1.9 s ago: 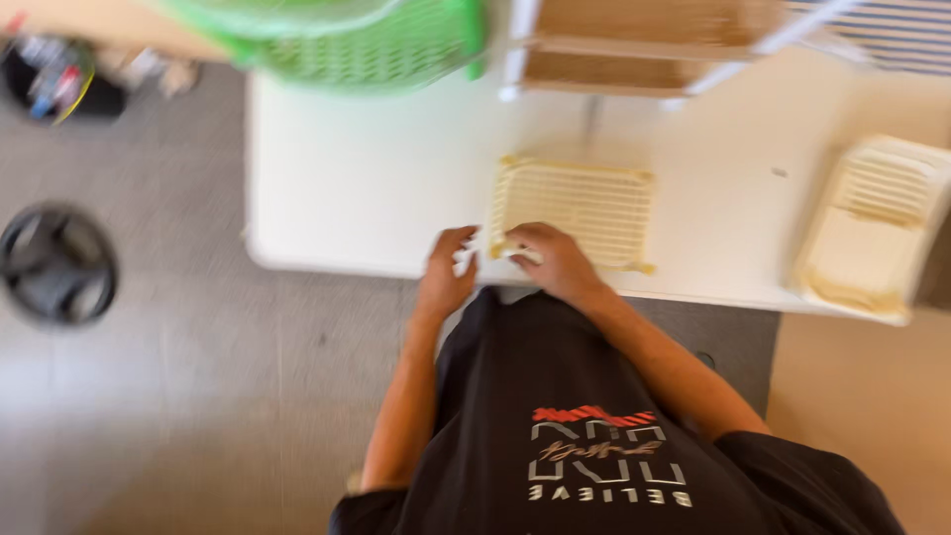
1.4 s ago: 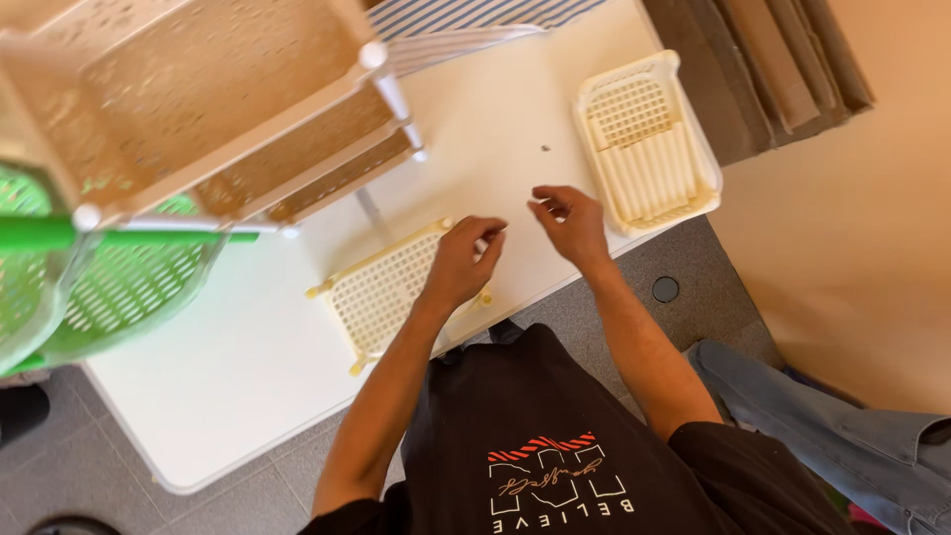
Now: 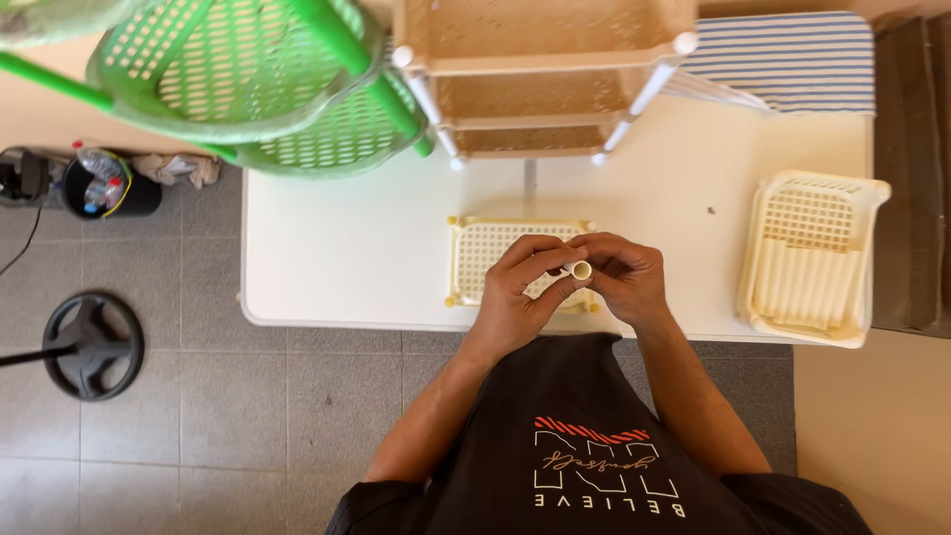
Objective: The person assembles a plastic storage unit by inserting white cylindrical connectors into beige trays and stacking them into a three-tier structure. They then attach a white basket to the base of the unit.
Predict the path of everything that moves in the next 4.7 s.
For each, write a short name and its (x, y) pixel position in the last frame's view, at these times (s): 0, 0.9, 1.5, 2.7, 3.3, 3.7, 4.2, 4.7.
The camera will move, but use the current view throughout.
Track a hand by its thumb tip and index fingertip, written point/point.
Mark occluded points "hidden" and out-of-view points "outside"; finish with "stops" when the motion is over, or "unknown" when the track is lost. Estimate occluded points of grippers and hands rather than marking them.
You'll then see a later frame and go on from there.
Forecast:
beige perforated plastic tray: (517, 263) (517, 263) (517, 263) (517, 263) (517, 263) (517, 267) (518, 261) (512, 235)
cream cylindrical connector tube: (580, 270) (555, 265) (595, 218) (587, 226) (597, 222) (591, 227) (602, 223) (618, 202)
left hand: (579, 284)/(579, 253) (542, 272)/(542, 247) (590, 226)/(591, 212) (587, 237)/(588, 216) (447, 255)/(445, 250) (455, 264)/(445, 257) (459, 259)/(448, 251) (429, 245)/(430, 228)
right hand: (578, 271)/(578, 254) (548, 280)/(552, 252) (598, 223)/(595, 207) (592, 232)/(590, 212) (626, 281)/(630, 277) (580, 265)/(592, 257) (580, 258)/(587, 253) (599, 248)/(600, 224)

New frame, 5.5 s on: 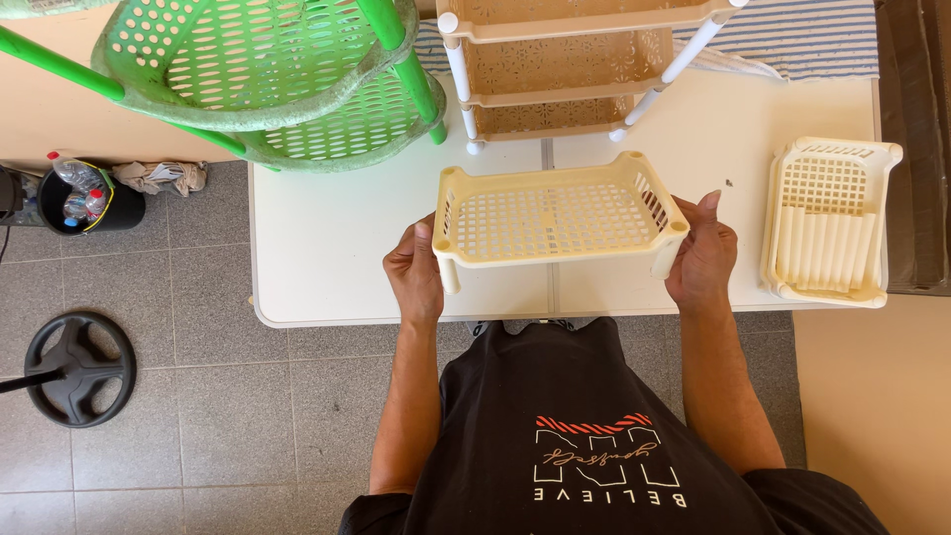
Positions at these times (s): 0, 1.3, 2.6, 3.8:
beige perforated plastic tray: (554, 215) (557, 211) (553, 238) (553, 239)
left hand: (422, 225)/(448, 226) (453, 245)/(454, 229) (475, 261)/(474, 254) (474, 261)/(472, 255)
right hand: (720, 199)/(664, 198) (659, 222)/(659, 215) (630, 242)/(632, 242) (630, 243)/(633, 242)

